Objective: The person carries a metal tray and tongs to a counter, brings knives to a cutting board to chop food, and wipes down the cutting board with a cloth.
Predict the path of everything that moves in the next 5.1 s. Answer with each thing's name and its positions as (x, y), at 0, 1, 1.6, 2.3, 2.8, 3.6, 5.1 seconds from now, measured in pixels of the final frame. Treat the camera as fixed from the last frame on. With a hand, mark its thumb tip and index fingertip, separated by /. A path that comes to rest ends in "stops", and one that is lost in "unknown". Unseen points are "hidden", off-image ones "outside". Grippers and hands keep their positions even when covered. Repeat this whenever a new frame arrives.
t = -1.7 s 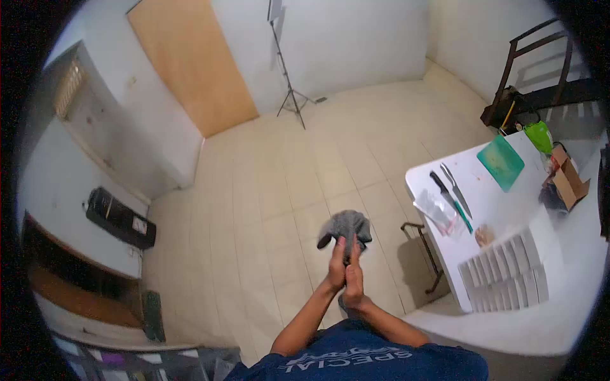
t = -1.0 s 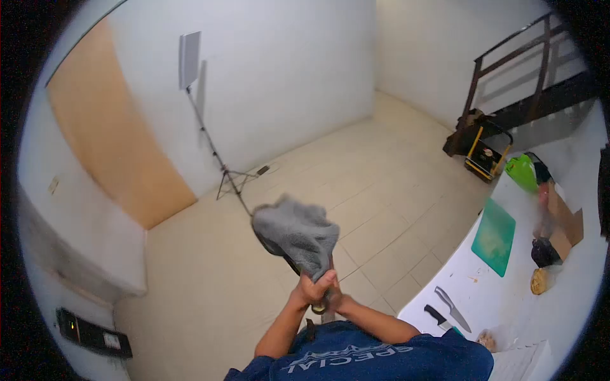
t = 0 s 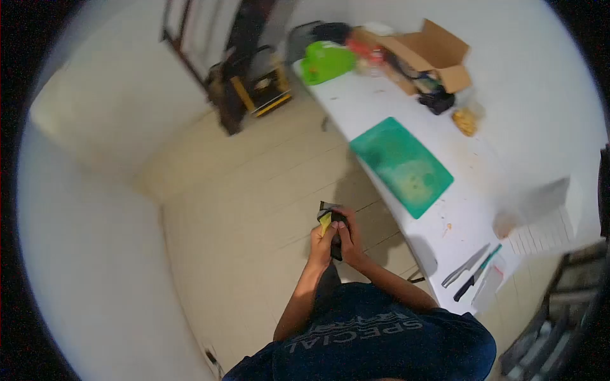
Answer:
gray and yellow cloth: (331, 227) (392, 83) (330, 42) (319, 27) (335, 31) (343, 36) (333, 40)
left hand: (335, 220)/(340, 222) (372, 77)/(372, 79) (325, 33)/(329, 35) (319, 24)/(322, 25) (332, 29)/(336, 32) (328, 27)/(336, 32) (335, 38)/(335, 41)
right hand: (341, 220)/(335, 210) (416, 81)/(418, 83) (337, 46)/(339, 48) (332, 26)/(332, 27) (343, 30)/(341, 33) (350, 43)/(348, 45) (367, 35)/(382, 36)

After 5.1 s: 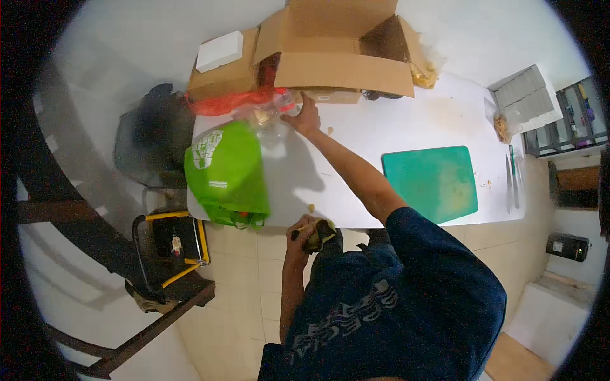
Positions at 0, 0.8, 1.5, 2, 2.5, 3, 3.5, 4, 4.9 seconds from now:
gray and yellow cloth: (319, 235) (382, 181) (513, 176) (521, 173) (496, 186) (515, 153) (500, 142) (478, 116) (498, 180)
left hand: (314, 225)/(315, 224) (376, 179)/(370, 170) (501, 153)/(495, 153) (524, 169)/(517, 165) (500, 167)/(496, 164) (492, 159)/(478, 149) (506, 154)/(501, 144) (477, 175)/(471, 163) (428, 200)/(413, 194)
right hand: (282, 116)/(304, 89) (391, 168)/(382, 168) (527, 171)/(517, 173) (525, 182)/(520, 163) (505, 173)/(491, 171) (521, 152)/(514, 145) (502, 145)/(498, 142) (479, 123)/(479, 112) (498, 182)/(493, 175)

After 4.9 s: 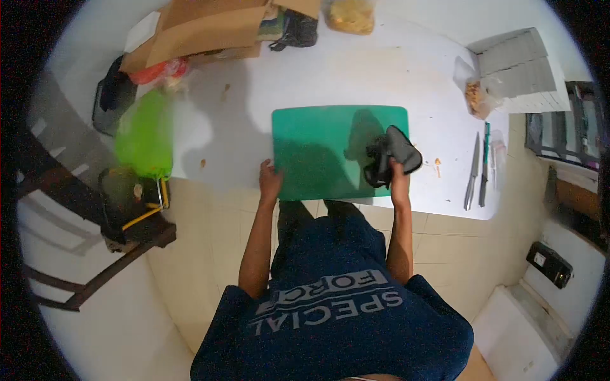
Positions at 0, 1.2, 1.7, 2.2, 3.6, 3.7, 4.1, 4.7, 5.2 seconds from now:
gray and yellow cloth: (392, 155) (372, 136) (361, 115) (346, 142) (341, 120) (307, 133) (380, 134) (379, 151) (385, 149)
green cutting board: (338, 152) (335, 144) (334, 145) (338, 142) (335, 142) (337, 140) (332, 143) (330, 164) (303, 197)
left hand: (283, 168)/(267, 159) (290, 173)/(276, 161) (287, 179)/(272, 165) (289, 179)/(275, 165) (288, 175)/(274, 161) (288, 175)/(275, 160) (287, 176)/(273, 164) (285, 188)/(278, 172) (265, 227)/(254, 194)
right hand: (388, 159)/(386, 147) (360, 155)/(363, 133) (358, 134)/(358, 115) (353, 154)/(349, 137) (333, 143)/(332, 119) (307, 153)/(303, 133) (378, 157)/(377, 138) (381, 173)/(376, 149) (397, 162)/(396, 136)

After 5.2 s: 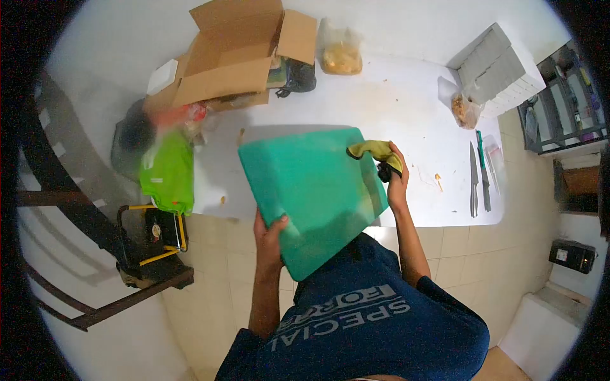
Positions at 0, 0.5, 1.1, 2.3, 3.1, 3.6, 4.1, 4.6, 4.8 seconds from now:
gray and yellow cloth: (378, 156) (308, 160) (294, 173) (353, 167) (306, 202) (369, 169) (385, 169) (394, 171) (390, 167)
green cutting board: (315, 193) (309, 198) (319, 200) (315, 179) (314, 174) (314, 179) (285, 148) (331, 195) (326, 199)
left hand: (285, 216)/(276, 193) (281, 215)/(268, 187) (292, 214)/(276, 184) (285, 203)/(266, 177) (280, 195)/(255, 175) (286, 201)/(257, 179) (237, 188)/(223, 143) (276, 204)/(323, 197) (284, 216)/(310, 210)
right hand: (390, 165)/(385, 144) (322, 183)/(312, 158) (316, 195)/(301, 174) (354, 169)/(351, 152) (337, 212)/(326, 198) (377, 180)/(375, 168) (390, 163)/(388, 162) (400, 167)/(397, 165) (395, 163)/(390, 162)

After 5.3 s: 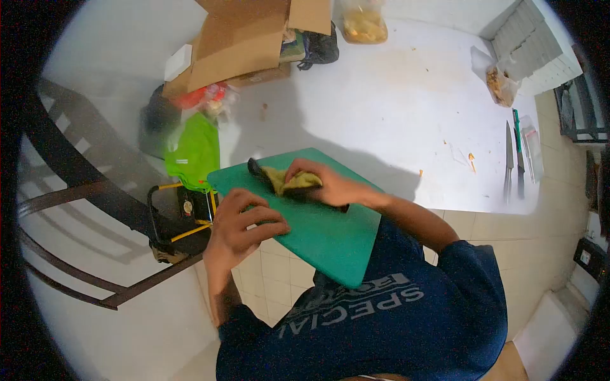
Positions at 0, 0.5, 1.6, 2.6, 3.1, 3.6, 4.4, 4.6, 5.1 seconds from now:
gray and yellow cloth: (286, 181) (301, 114) (346, 142) (353, 185) (374, 138) (307, 180) (413, 148) (423, 167) (423, 167)
green cutting board: (307, 211) (291, 205) (292, 208) (315, 184) (323, 178) (320, 191) (326, 186) (327, 185) (318, 198)
left hand: (272, 231)/(284, 223) (260, 233)/(265, 230) (257, 241)/(262, 238) (280, 213)/(284, 212) (279, 211)/(281, 214) (284, 223)/(284, 225) (288, 210)/(289, 213) (291, 209)/(293, 212) (269, 220)/(271, 220)
right hand: (302, 193)/(291, 178) (294, 130)/(291, 121) (342, 153)/(339, 141) (368, 194)/(357, 177) (387, 149)/(382, 136) (341, 184)/(323, 169) (420, 168)/(419, 149) (405, 190)/(396, 165) (383, 192)/(378, 181)

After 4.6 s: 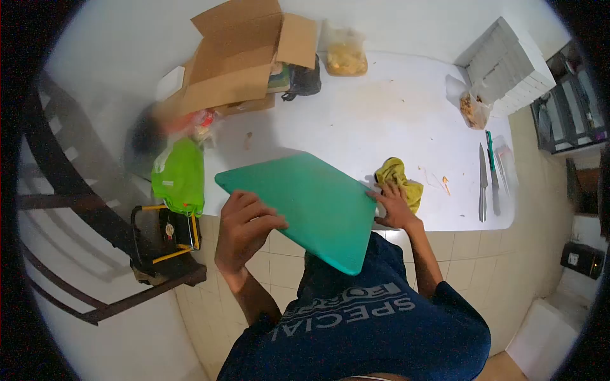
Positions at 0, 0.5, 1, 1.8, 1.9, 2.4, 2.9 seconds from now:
green cutting board: (308, 205) (300, 217) (293, 224) (204, 195) (198, 178) (153, 101) (146, 53)
left hand: (277, 220)/(279, 222) (259, 226)/(261, 225) (244, 233)/(247, 230) (147, 215)/(134, 206) (146, 204)/(132, 196) (135, 131)/(129, 124) (162, 76)/(169, 69)
right hand: (380, 213)/(371, 191) (360, 215)/(355, 205) (350, 221)/(345, 214) (322, 182)/(329, 173) (322, 167)/(330, 156) (223, 43)/(235, 21) (110, 50)/(103, 45)

